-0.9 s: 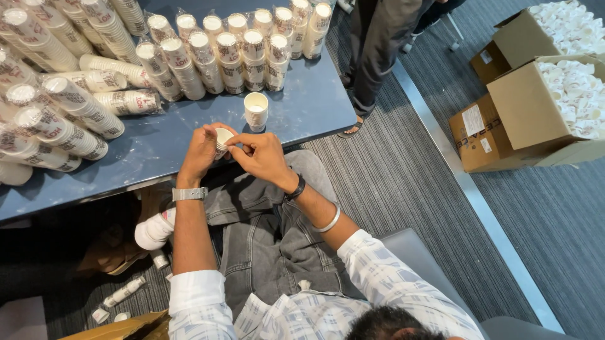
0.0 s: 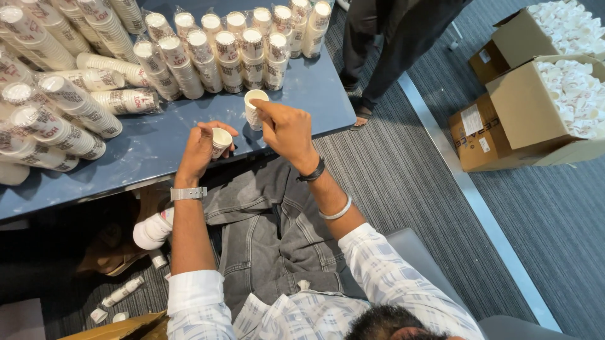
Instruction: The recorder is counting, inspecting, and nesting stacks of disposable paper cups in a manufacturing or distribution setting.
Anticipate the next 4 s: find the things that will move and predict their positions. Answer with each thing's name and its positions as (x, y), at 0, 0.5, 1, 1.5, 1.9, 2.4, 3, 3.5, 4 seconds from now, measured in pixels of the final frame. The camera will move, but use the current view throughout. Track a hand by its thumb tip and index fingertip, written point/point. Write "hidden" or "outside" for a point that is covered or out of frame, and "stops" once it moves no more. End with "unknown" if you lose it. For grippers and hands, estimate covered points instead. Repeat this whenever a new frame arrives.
white paper cup: (221, 140) (221, 140) (254, 80) (254, 105) (258, 100) hidden hidden hidden hidden
white paper cup: hidden hidden (213, 141) (217, 141) (218, 139) (239, 96) (249, 90) (254, 96) (254, 96)
left hand: (202, 124)/(233, 137) (203, 124)/(232, 139) (194, 121)/(226, 139) (198, 120)/(230, 140) (201, 117)/(232, 137) (191, 115)/(226, 138) stops
right hand: (264, 115)/(253, 104) (227, 147)/(223, 141) (261, 101)/(259, 91) (257, 112)/(252, 106) (227, 146)/(224, 141) (254, 105)/(252, 99) (262, 92)/(261, 87) (232, 140)/(229, 134) (237, 134)/(234, 128)

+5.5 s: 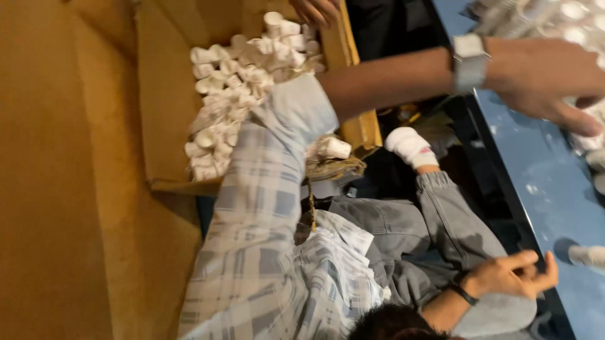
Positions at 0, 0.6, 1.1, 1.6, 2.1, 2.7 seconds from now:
bunch of printed paper cups: hidden hidden hidden hidden (210, 89) (306, 64)
left hand: (580, 130)/(557, 99) (240, 104)/(223, 89) (244, 106)/(234, 90) (253, 112)/(244, 97) (214, 93)/(215, 93) (277, 69)/(322, 68)
right hand: (537, 254)/(547, 253) (533, 241)/(543, 234) (520, 238)/(528, 231) (514, 232)/(519, 224) (515, 230)/(518, 223) (509, 220)/(517, 217)

